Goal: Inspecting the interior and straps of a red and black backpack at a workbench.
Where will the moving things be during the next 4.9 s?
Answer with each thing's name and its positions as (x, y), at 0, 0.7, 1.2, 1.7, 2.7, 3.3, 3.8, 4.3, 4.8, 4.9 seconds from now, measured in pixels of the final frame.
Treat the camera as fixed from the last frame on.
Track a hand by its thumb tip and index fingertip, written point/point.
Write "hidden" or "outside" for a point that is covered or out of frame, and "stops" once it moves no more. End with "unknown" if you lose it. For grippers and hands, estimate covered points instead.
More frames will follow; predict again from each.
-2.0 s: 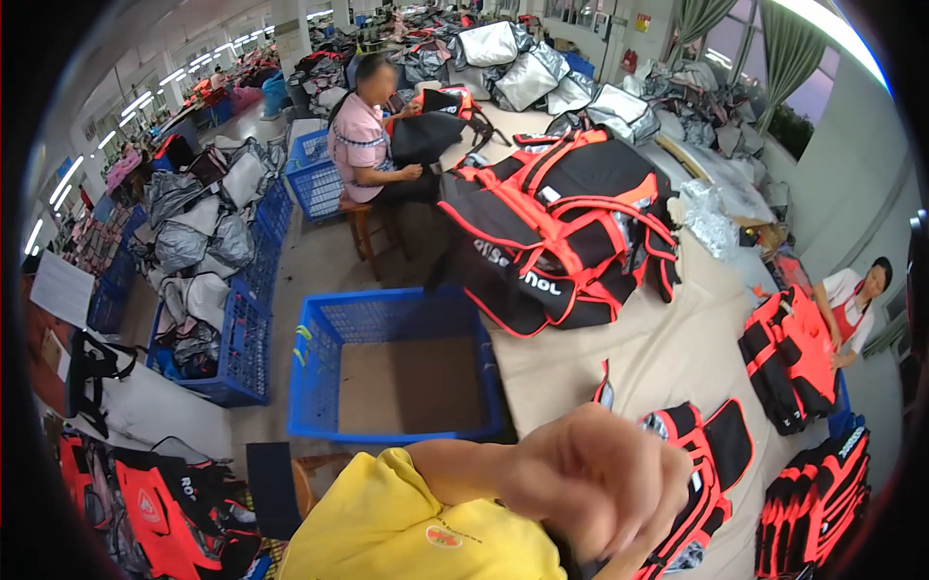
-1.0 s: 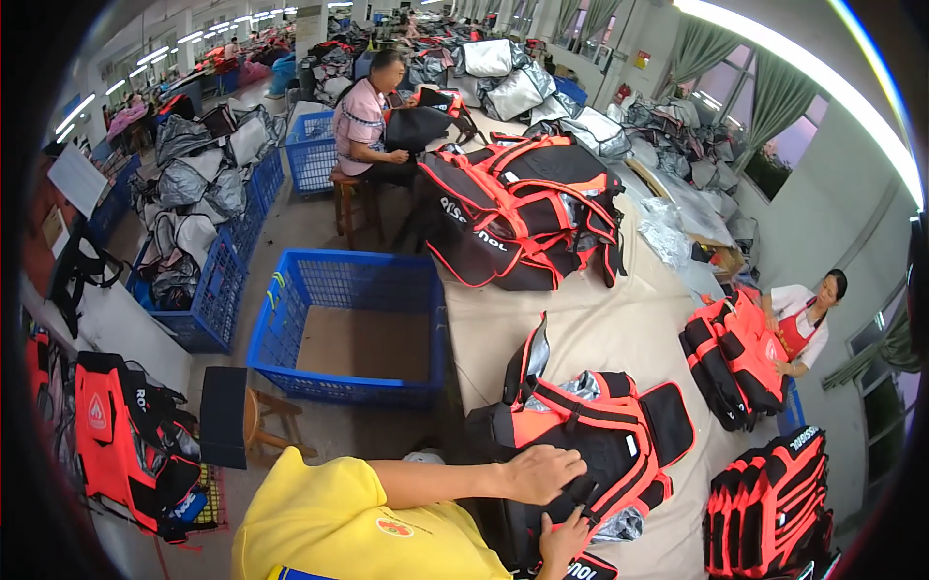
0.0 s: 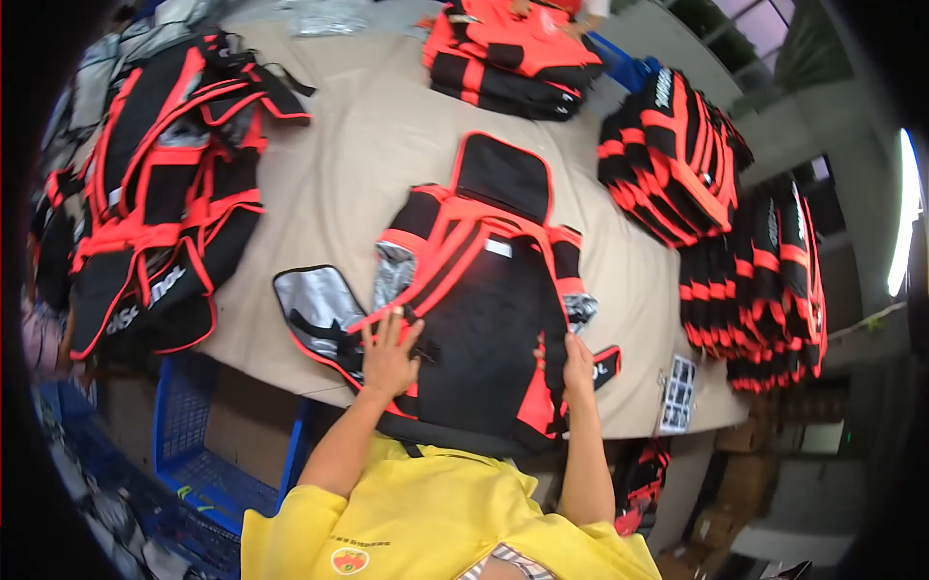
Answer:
left hand: (418, 359)/(421, 323) (413, 361)/(417, 330) (415, 356)/(418, 327) (411, 359)/(421, 323) (432, 307)/(414, 269) (464, 229)/(447, 197) (449, 246)/(439, 215) (445, 248)/(433, 216) stops
right hand: (571, 334)/(553, 335) (545, 333)/(523, 347) (548, 327)/(525, 341) (569, 348)/(533, 356) (572, 411)/(549, 386) (535, 297)/(559, 256) (522, 305)/(537, 289) (515, 323)/(526, 306) (531, 240)/(534, 242) (529, 242)/(530, 244)

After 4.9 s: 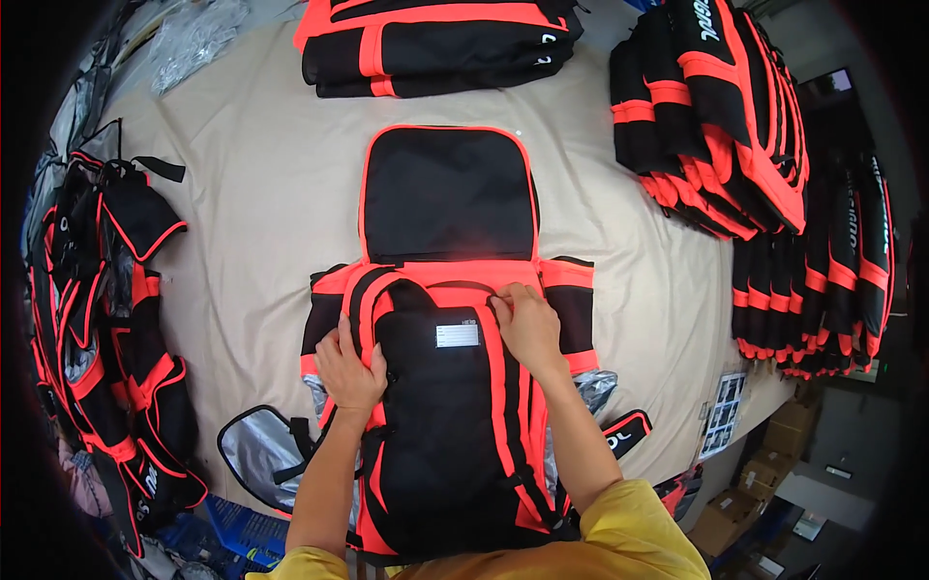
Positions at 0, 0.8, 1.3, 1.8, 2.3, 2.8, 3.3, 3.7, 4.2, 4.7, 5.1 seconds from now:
red and black backpack: (447, 406) (437, 432) (445, 428) (453, 435) (454, 517) (454, 539) (528, 578) (549, 571) outside (409, 550) (414, 572)
left hand: (378, 346)/(341, 314) (381, 334)/(348, 304) (386, 337)/(352, 305) (375, 330)/(343, 300) (403, 494)/(383, 455) (448, 528)/(467, 524) (450, 549)/(497, 541) outside/(517, 562) (487, 570)/(521, 559) (509, 539)/(510, 511) (511, 560)/(505, 532)
right hand: (500, 300)/(504, 299) (517, 480)/(546, 446) (556, 361)/(523, 361) (557, 366)/(518, 362) (541, 472)/(491, 457) (534, 502)/(502, 511) (512, 572)/(520, 558) (533, 563)/(535, 548) (517, 567)/(525, 545) (494, 577)/(495, 558) outside

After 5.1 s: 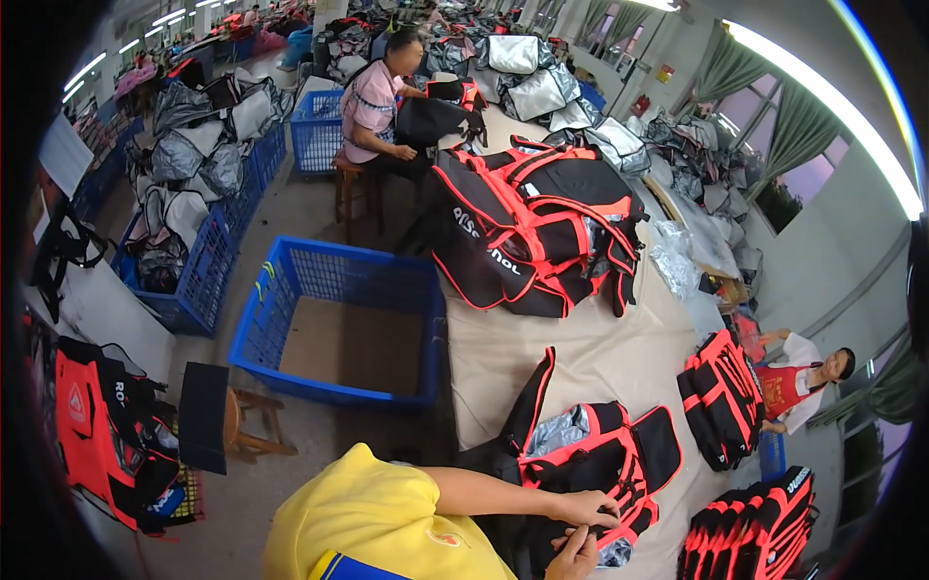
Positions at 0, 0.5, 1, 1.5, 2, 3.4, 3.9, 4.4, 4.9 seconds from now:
red and black backpack: (576, 486) (573, 489) (616, 517) (611, 540) (610, 538) (583, 511) (605, 495) (605, 495) (558, 503)
left hand: (618, 526)/(613, 522) (619, 526)/(615, 529) (624, 503)/(632, 498) (617, 505)/(621, 496) (590, 489)/(601, 481) (599, 520)/(613, 512) (610, 468)/(624, 456) outside (570, 455)/(564, 443)
right hand: (582, 527)/(567, 532) (564, 540)/(548, 544) (527, 564)/(522, 569) (541, 556)/(583, 573) (526, 564)/(530, 568) (488, 571)/(510, 564) outside/(525, 576) outside/(530, 579) outside

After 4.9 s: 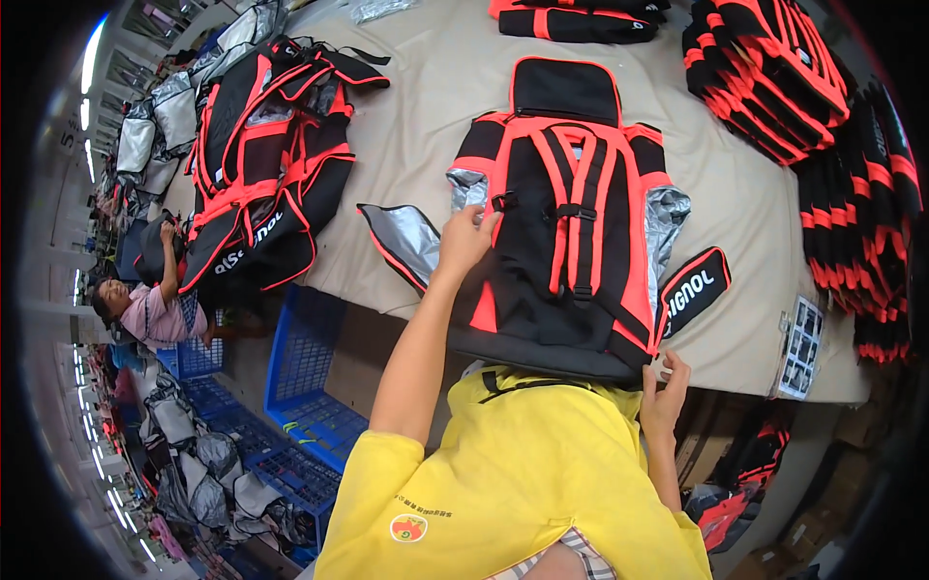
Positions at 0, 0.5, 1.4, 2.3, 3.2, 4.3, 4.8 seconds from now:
red and black backpack: (559, 244) (565, 239) (565, 240) (554, 246) (556, 238) (567, 227) (582, 236)
left hand: (495, 213)/(481, 212) (546, 278)/(561, 256) (518, 256)/(528, 233) (449, 238)/(443, 232) (509, 305)/(489, 303) (512, 320)/(503, 326) (522, 192)/(563, 156)
right hand: (646, 370)/(665, 352) (627, 381)/(636, 362) (673, 326)/(697, 283) (595, 368)/(599, 351) (655, 275)/(649, 258) (654, 226)/(641, 197) (711, 257)/(700, 223)

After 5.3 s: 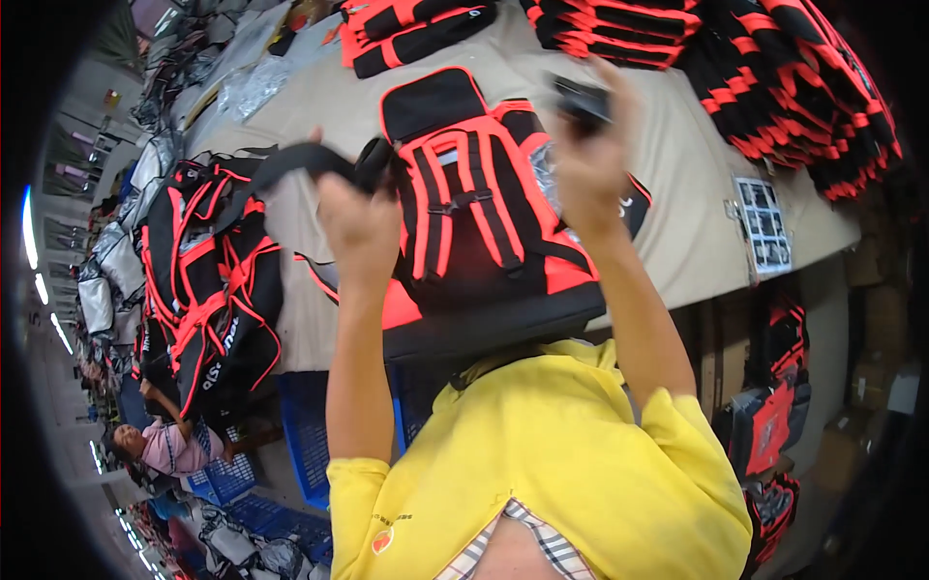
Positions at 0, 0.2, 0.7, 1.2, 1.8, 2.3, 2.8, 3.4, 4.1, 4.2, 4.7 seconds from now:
red and black backpack: (472, 239) (481, 233) (475, 233) (480, 230) (482, 237) (474, 227) (473, 226) (480, 222) (491, 184) (487, 181) (469, 188)
left hand: (380, 172)/(328, 140) (452, 225)/(418, 191) (480, 331)/(473, 304) (469, 327)/(464, 300) (539, 239)/(540, 226) (555, 244)/(514, 245) (561, 230)/(525, 225) (570, 224)/(536, 204) (465, 186)/(447, 162) (456, 185)/(433, 161) (389, 217)/(366, 195)
right hand: (547, 117)/(593, 63) (516, 162)/(541, 117) (614, 290)/(619, 281) (616, 282)/(633, 264) (632, 318)/(630, 327) (632, 322)/(627, 329) (582, 192)/(587, 208) (551, 186)/(552, 199) (554, 223)/(536, 214) (538, 230)/(519, 218) (533, 205)/(529, 190)

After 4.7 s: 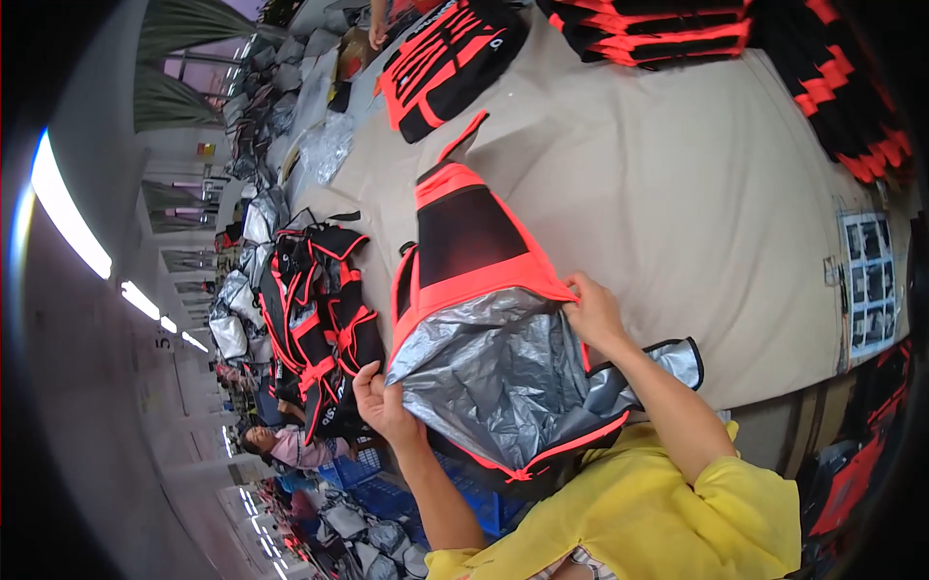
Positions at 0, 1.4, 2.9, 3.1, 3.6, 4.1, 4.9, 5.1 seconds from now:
red and black backpack: (479, 319) (525, 325) (503, 351) (494, 358) (492, 361) (517, 345) (529, 330) (528, 326)
left hand: (397, 375)/(374, 363) (456, 325)/(443, 307) (599, 441)/(598, 437) (580, 471)/(588, 452) (468, 435)/(452, 419) (498, 445)/(490, 435) (513, 430)/(511, 420) (518, 431)/(516, 420)
right hand: (569, 303)/(566, 283) (709, 455)/(704, 434) (673, 471)/(683, 458) (657, 459)/(677, 436) (636, 440)/(609, 414) (669, 432)/(640, 405) (665, 434)/(644, 404) (659, 434)/(639, 405)

